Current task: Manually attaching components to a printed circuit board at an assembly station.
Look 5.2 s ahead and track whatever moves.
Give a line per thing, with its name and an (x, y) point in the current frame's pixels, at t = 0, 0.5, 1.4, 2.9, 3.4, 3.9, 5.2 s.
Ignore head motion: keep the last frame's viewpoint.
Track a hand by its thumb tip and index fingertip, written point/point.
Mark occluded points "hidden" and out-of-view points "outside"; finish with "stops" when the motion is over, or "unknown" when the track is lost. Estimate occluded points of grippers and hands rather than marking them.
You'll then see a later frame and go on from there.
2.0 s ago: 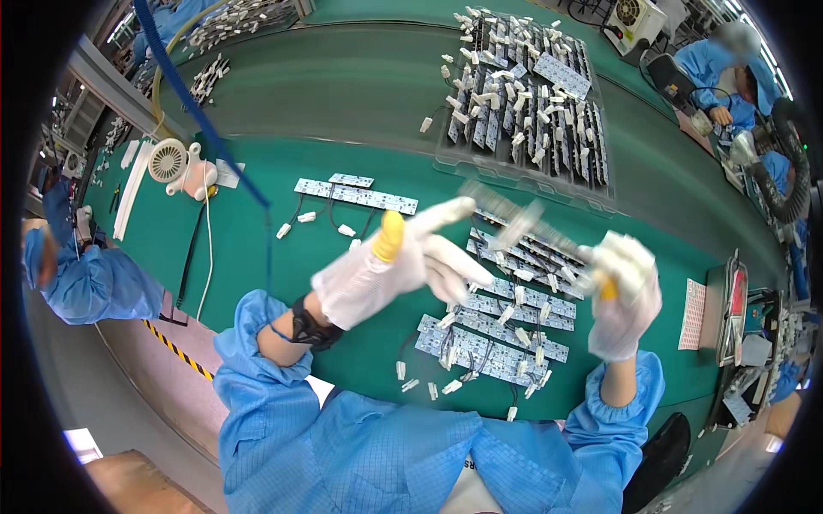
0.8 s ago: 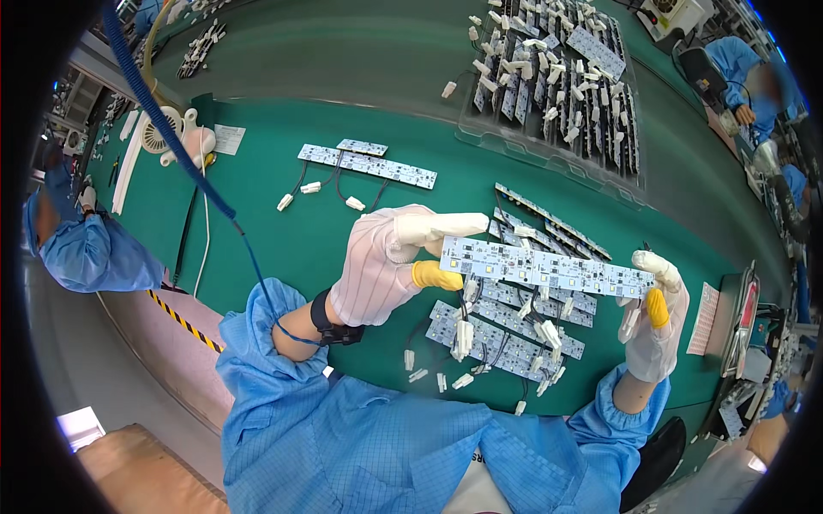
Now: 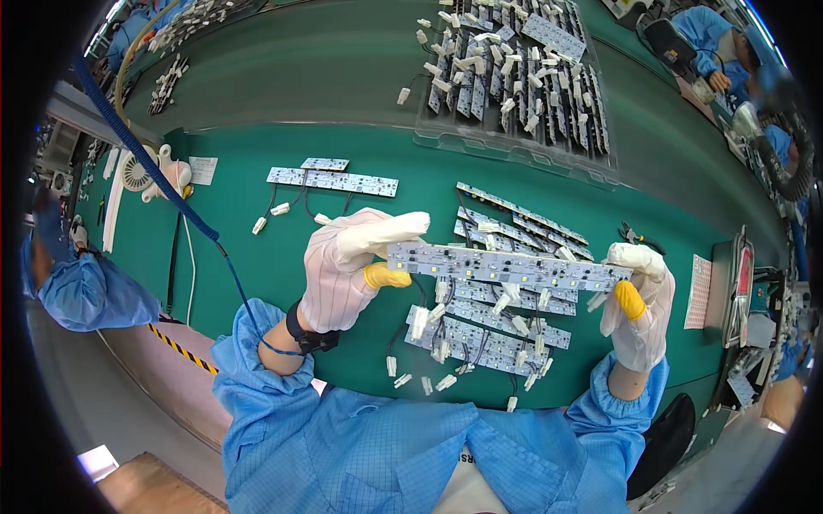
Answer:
long white LED circuit board with wired connectors: (509, 267) (505, 263) (501, 269) (499, 261) (509, 256) (496, 259) (499, 254)
left hand: (414, 293)/(412, 218) (404, 260)/(405, 215) (389, 257)/(378, 198) (396, 260)/(395, 201) (410, 237)/(400, 187) (415, 283)/(415, 221) (404, 218)/(394, 178)
right hand: (622, 284)/(615, 245) (630, 296)/(601, 254) (598, 302)/(590, 259) (609, 294)/(597, 250) (611, 299)/(579, 257) (605, 275)/(587, 236) (591, 299)/(574, 251)

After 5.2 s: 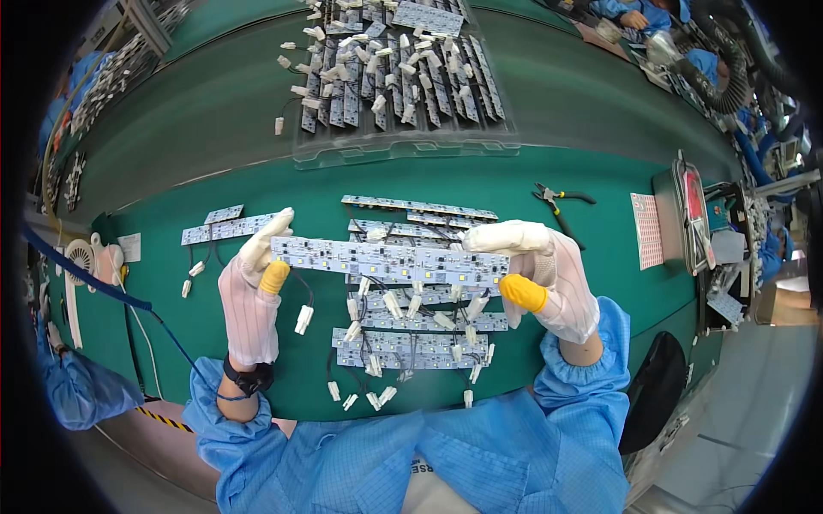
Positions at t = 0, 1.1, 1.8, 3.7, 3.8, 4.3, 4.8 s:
long white LED circuit board with wired connectors: (390, 262) (366, 270) (389, 258) (363, 270) (356, 264) (370, 259) (381, 256)
left hand: (288, 253)/(281, 214) (301, 298)/(294, 237) (285, 272)/(284, 221) (293, 296)/(299, 239) (285, 260)/(281, 222) (298, 287)/(301, 241) (286, 253)/(292, 232)
right hand: (500, 285)/(476, 236) (530, 254)/(506, 219) (506, 268)/(483, 229) (514, 258)/(493, 215) (507, 276)/(483, 224) (501, 233)/(482, 210) (524, 260)/(477, 242)

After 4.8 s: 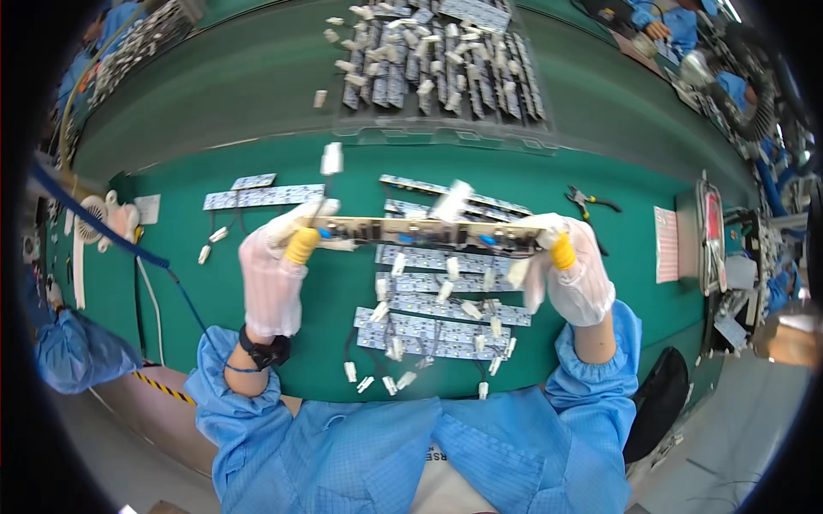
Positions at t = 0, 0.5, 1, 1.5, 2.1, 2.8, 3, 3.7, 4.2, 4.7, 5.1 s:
long white LED circuit board with wired connectors: (430, 234) (424, 235) (329, 175) (275, 176) stops
long white LED circuit board with wired connectors: (455, 194) (455, 194) (455, 194) (462, 192) (463, 192) (421, 241) (439, 254) (445, 248) (436, 255) (435, 253) (426, 257)
left hand: (320, 225)/(326, 204) (302, 221)/(328, 207) (247, 172)/(262, 154) (277, 182)/(282, 145) (346, 238)/(382, 234) (332, 271)/(378, 220) (364, 291)/(374, 220) (356, 294)/(346, 225) (345, 264)/(340, 219) (341, 253)/(339, 216) (332, 253)/(332, 211)
right hand: (562, 253)/(512, 233) (571, 243)/(511, 238) (530, 248)/(511, 197) (523, 212)/(516, 197) (533, 202)/(523, 184) (521, 272)/(555, 155) (548, 220)/(533, 198) (564, 234)/(545, 203) (558, 253)/(542, 224) (573, 251)/(538, 224) (560, 262)/(539, 232)

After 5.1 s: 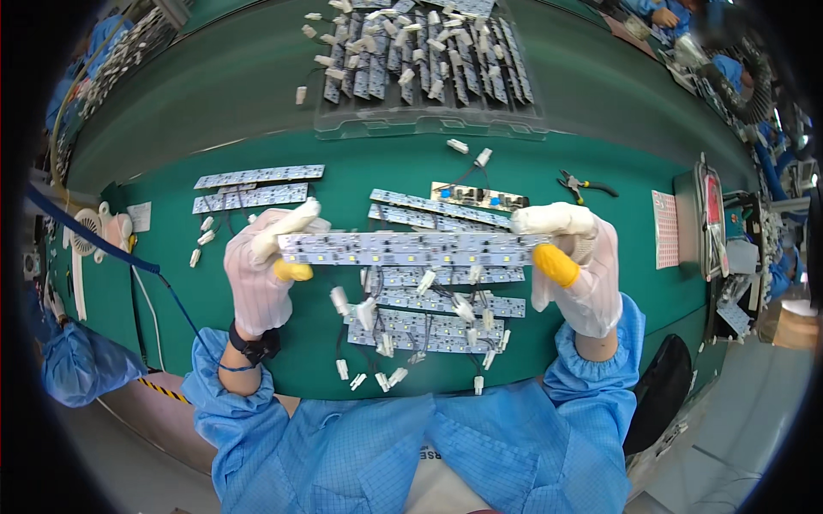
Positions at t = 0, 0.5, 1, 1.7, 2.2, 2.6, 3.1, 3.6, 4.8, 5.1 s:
long white LED circuit board with wired connectors: (411, 249) (422, 244) (406, 243) (400, 230) (406, 234) (406, 242) (403, 230) (401, 233) (400, 232) (388, 232)
left hand: (313, 250)/(313, 207) (314, 240)/(317, 200) (332, 282)/(327, 220) (298, 255)/(307, 193) (308, 228)/(301, 187) (308, 293)/(310, 215) (307, 251)/(300, 194) (291, 244)/(299, 196) (296, 277)/(306, 199) (304, 261)/(322, 219)
right hand: (548, 251)/(526, 219) (546, 266)/(506, 224) (544, 222)/(518, 195) (544, 226)/(517, 201) (530, 263)/(508, 217) (539, 222)/(517, 195) (535, 230)/(514, 198) (528, 243)/(507, 209) (530, 211)/(510, 191) (539, 201)/(507, 194)

